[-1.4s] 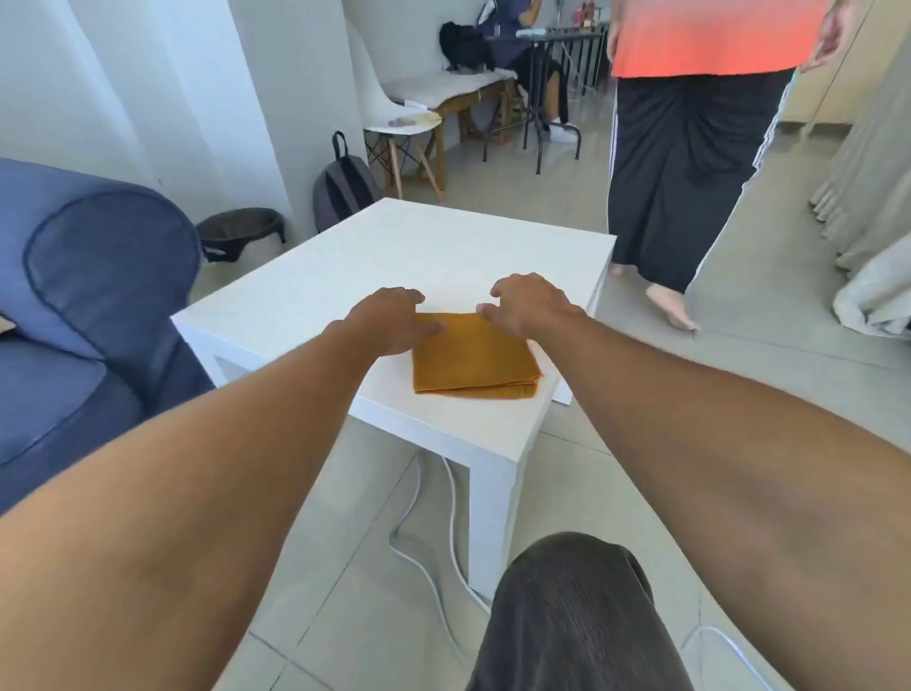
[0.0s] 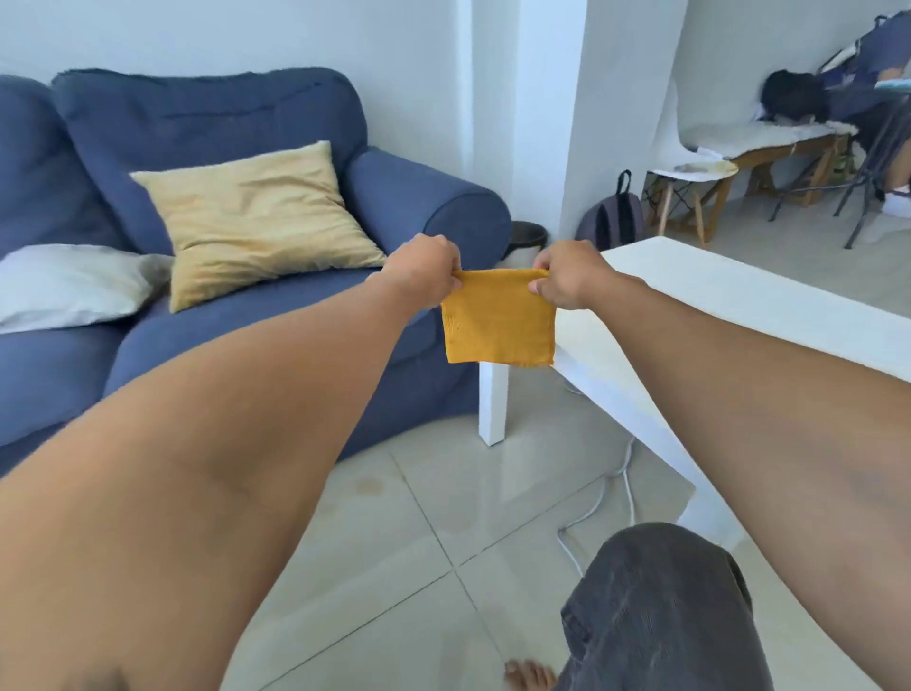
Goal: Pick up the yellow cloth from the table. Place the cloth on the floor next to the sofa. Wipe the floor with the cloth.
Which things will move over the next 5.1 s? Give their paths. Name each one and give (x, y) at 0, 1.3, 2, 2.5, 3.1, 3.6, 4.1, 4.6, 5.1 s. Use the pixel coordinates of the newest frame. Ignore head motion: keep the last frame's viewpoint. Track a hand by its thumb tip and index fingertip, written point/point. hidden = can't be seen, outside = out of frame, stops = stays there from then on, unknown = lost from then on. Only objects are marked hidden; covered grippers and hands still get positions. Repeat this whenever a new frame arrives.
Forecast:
folded yellow cloth: (498, 316) (126, 582) (146, 596) (146, 598) (252, 560) (168, 594) (174, 632) (296, 578) (297, 536)
left hand: (452, 282)/(451, 278) (58, 589)/(68, 583) (164, 574)/(144, 561) (178, 572)/(158, 555) (275, 541)/(258, 523) (198, 573)/(180, 553) (210, 602)/(186, 585) (320, 557)/(299, 540) (317, 519)/(297, 503)
right hand: (531, 281)/(536, 280) (144, 548)/(145, 549) (234, 589)/(242, 578) (304, 571)/(318, 546) (314, 568)/(321, 545) (314, 571)/(321, 546) (346, 551)/(356, 531) (373, 545)/(381, 524) (375, 545)/(382, 524)

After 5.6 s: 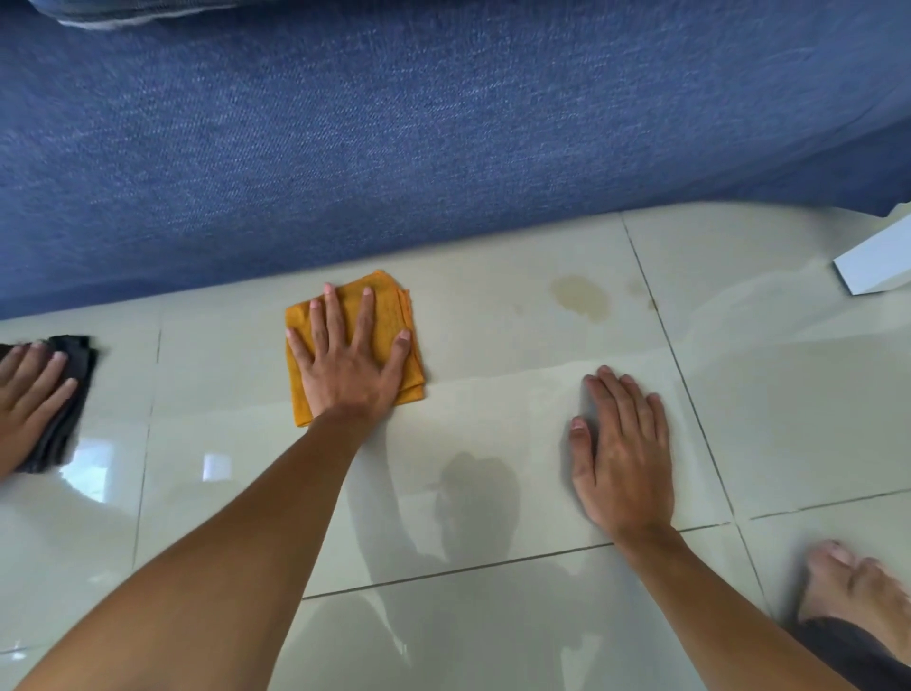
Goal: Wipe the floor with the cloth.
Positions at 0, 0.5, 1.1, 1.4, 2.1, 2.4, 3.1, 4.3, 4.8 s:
folded yellow cloth: (354, 348) (402, 315) (553, 321) (550, 321) (584, 339) (642, 363) (572, 307) (606, 295) (729, 271)
left hand: (402, 334)/(363, 288) (455, 301)/(419, 259) (584, 296)/(556, 256) (467, 329)/(427, 287) (460, 347)/(426, 304) (460, 346)/(425, 305) (462, 349)/(428, 308) (544, 360)/(509, 314) (542, 359)/(510, 312)
right hand: (589, 421)/(604, 381) (586, 421)/(603, 381) (670, 387)/(674, 358) (549, 315)/(566, 281) (536, 335)/(557, 289) (591, 355)/(612, 308) (518, 312)/(539, 266) (559, 309)/(573, 264) (675, 251)/(705, 215)

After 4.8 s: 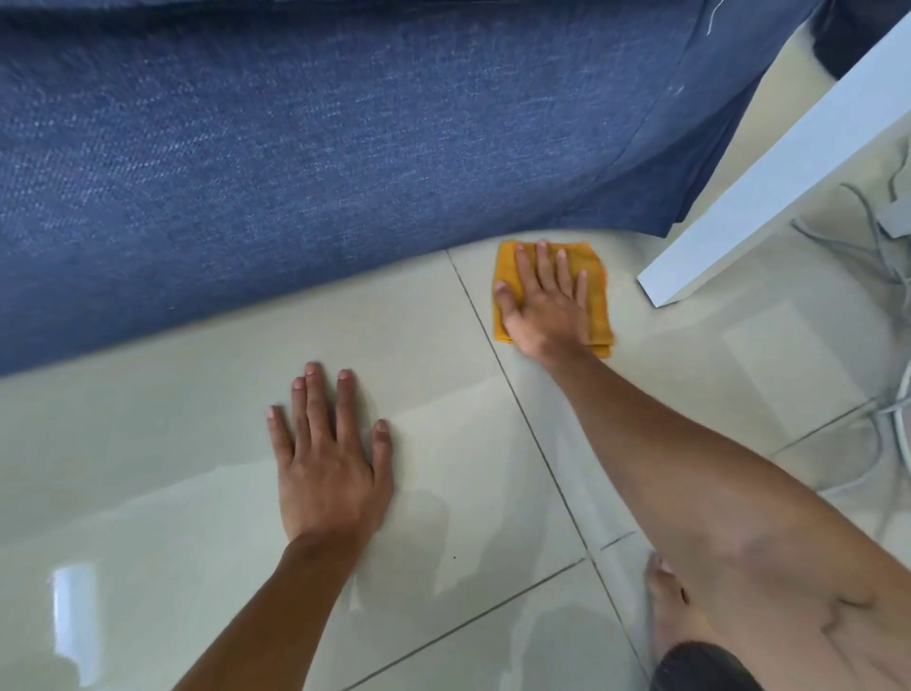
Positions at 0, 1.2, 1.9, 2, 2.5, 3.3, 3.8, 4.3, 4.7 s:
folded yellow cloth: (552, 298) (535, 399) (425, 445) (421, 385) (215, 531) (66, 475) (185, 553) (377, 445) (382, 445)
left hand: (376, 423)/(336, 374) (172, 542)/(110, 494) (2, 626)/outside (4, 625)/outside outside outside outside outside (202, 473)/(150, 423)
right hand: (501, 284)/(524, 246) (476, 403)/(494, 350) (354, 464)/(368, 399) (353, 394)/(378, 338) (144, 591)/(137, 507) outside (82, 622)/(87, 531) (308, 463)/(323, 396) (381, 393)/(365, 348)

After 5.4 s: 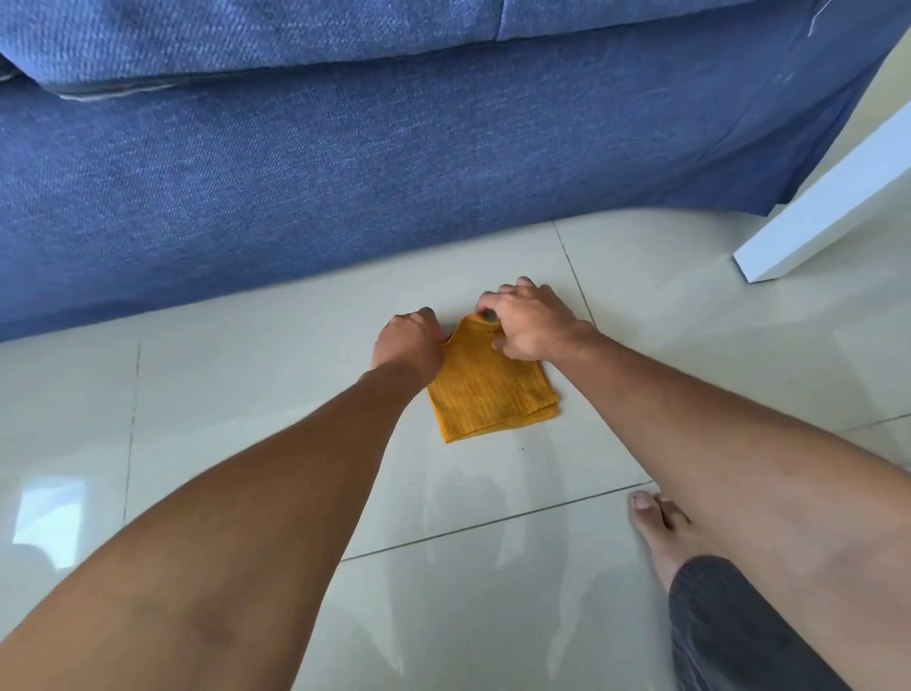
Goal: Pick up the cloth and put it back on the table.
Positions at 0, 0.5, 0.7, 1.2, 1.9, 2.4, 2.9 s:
folded yellow cloth: (488, 379) (498, 353) (585, 296) hidden hidden hidden hidden
left hand: (428, 342)/(435, 334) (478, 313)/(487, 304) (530, 238)/(549, 231) unknown
right hand: (490, 340)/(480, 313) (531, 340)/(534, 319) (618, 290)/(614, 262) unknown

